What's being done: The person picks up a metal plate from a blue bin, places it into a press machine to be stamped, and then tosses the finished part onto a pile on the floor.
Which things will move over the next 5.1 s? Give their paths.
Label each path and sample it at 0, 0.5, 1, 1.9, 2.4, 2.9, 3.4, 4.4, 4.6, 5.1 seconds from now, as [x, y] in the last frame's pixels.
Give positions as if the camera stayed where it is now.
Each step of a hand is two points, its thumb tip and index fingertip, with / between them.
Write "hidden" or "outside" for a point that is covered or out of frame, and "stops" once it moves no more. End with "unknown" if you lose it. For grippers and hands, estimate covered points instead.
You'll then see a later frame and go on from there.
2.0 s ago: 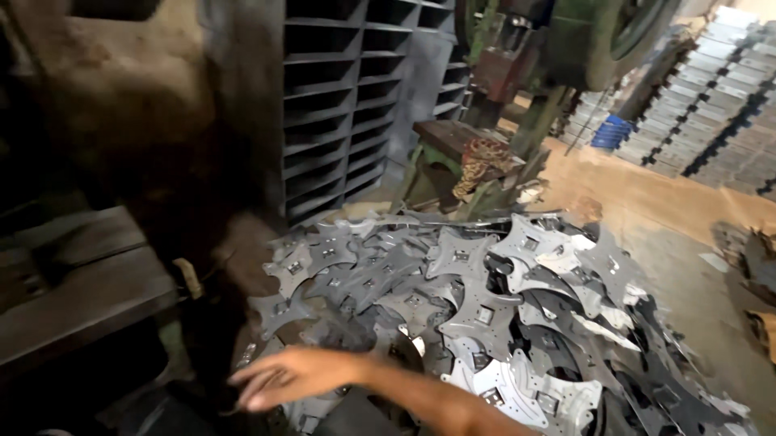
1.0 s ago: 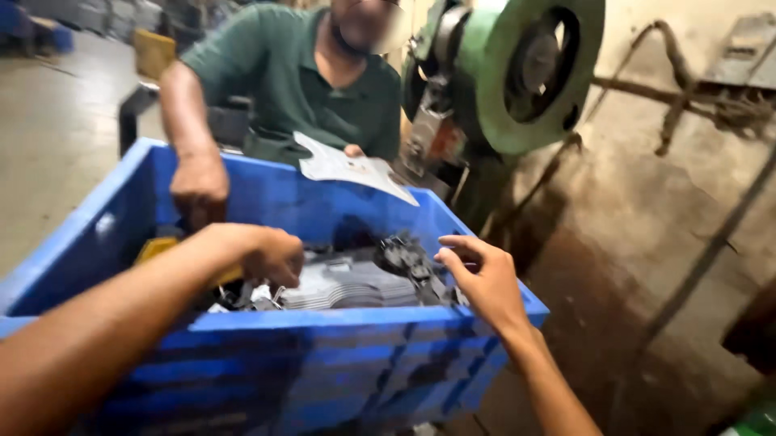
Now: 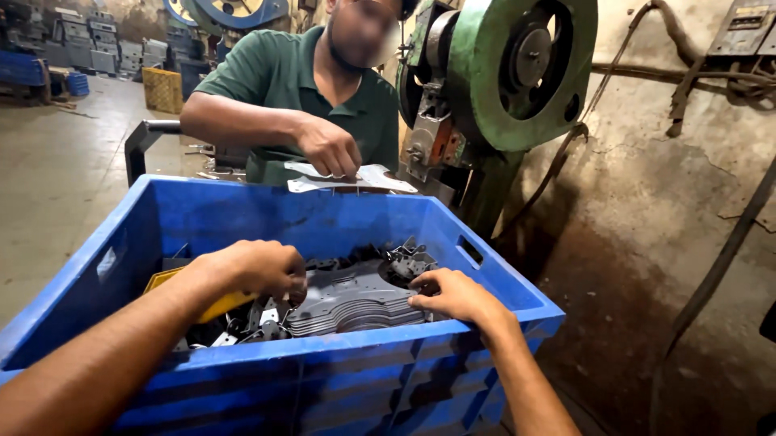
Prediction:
gray X-shaped metal plate: [352, 179] [352, 179] [352, 179] [401, 201] outside outside outside outside outside outside
left hand: [298, 289]/[297, 286] [269, 221]/[275, 223] [259, 168]/[275, 205] [355, 207]/[377, 236] outside outside outside outside outside outside
right hand: [412, 303]/[414, 285] [410, 305]/[412, 286] [417, 284]/[415, 269] [490, 247]/[473, 234] outside outside outside outside outside outside

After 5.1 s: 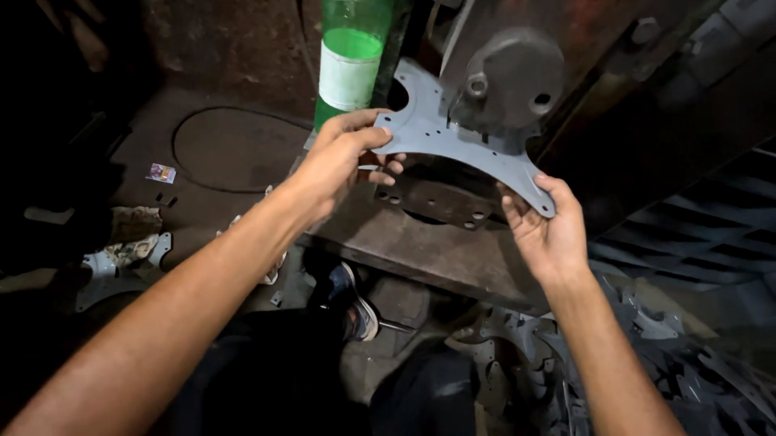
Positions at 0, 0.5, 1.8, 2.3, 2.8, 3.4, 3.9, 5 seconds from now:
gray X-shaped metal plate: [466, 140] [501, 186] outside outside hidden hidden hidden hidden
left hand: [386, 131]/[395, 117] [393, 138]/[402, 153] unknown
right hand: [544, 177]/[520, 167] [596, 208]/[558, 199] outside outside outside unknown

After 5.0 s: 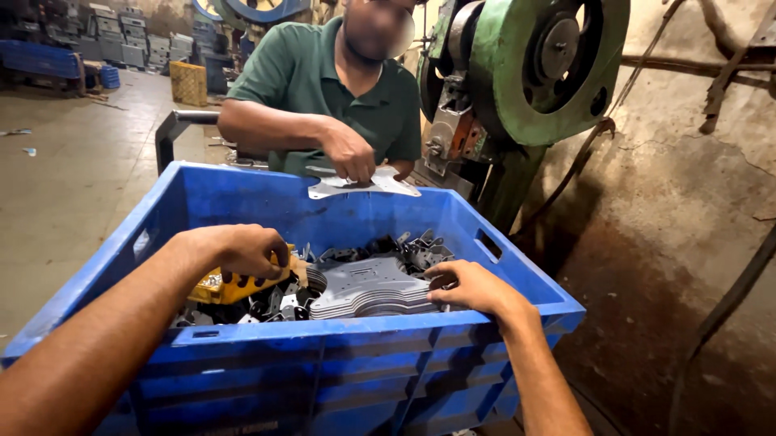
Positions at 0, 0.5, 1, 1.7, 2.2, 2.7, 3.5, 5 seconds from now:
gray X-shaped metal plate: [364, 184] [364, 184] [364, 184] [364, 184] [389, 202] [484, 234] outside outside
left hand: [275, 276]/[281, 270] [285, 240]/[276, 245] [294, 228]/[277, 236] [272, 175]/[278, 207] [287, 182]/[307, 223] [404, 232]/[416, 270] outside outside
right hand: [431, 300]/[428, 276] [427, 303]/[424, 282] [426, 307]/[422, 283] [446, 265]/[443, 254] [462, 212]/[432, 219] [571, 285]/[548, 267] outside outside

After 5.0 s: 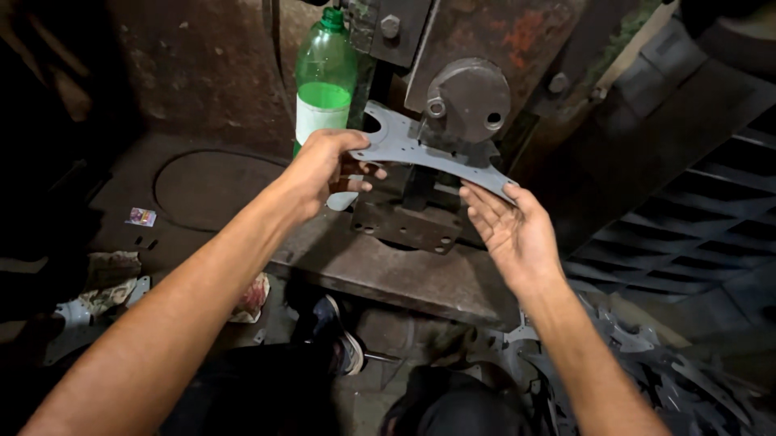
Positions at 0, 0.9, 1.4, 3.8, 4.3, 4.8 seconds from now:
gray X-shaped metal plate: [436, 153] [443, 180] [445, 189] hidden hidden hidden
left hand: [362, 138]/[374, 144] [368, 160]/[378, 165] [369, 177]/[381, 178] unknown
right hand: [511, 187]/[487, 180] [508, 205]/[484, 196] [501, 217]/[478, 207] unknown

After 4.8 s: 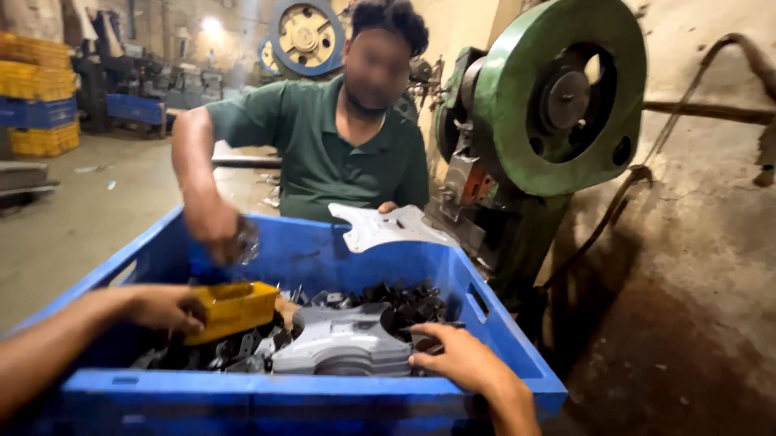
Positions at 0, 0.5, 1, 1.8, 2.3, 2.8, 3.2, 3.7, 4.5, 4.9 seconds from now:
left hand: [200, 331]/[206, 328] [203, 321]/[205, 322] [218, 321]/[230, 322] [250, 313]/[255, 308] [239, 322]/[243, 318] [235, 322]/[234, 319] [231, 322]/[229, 316] [223, 324]/[216, 324] [211, 329]/[202, 329] [214, 330]/[209, 324]
right hand: [413, 363]/[411, 333] [409, 348]/[410, 341] [424, 338]/[437, 347] [425, 360]/[434, 354] stops

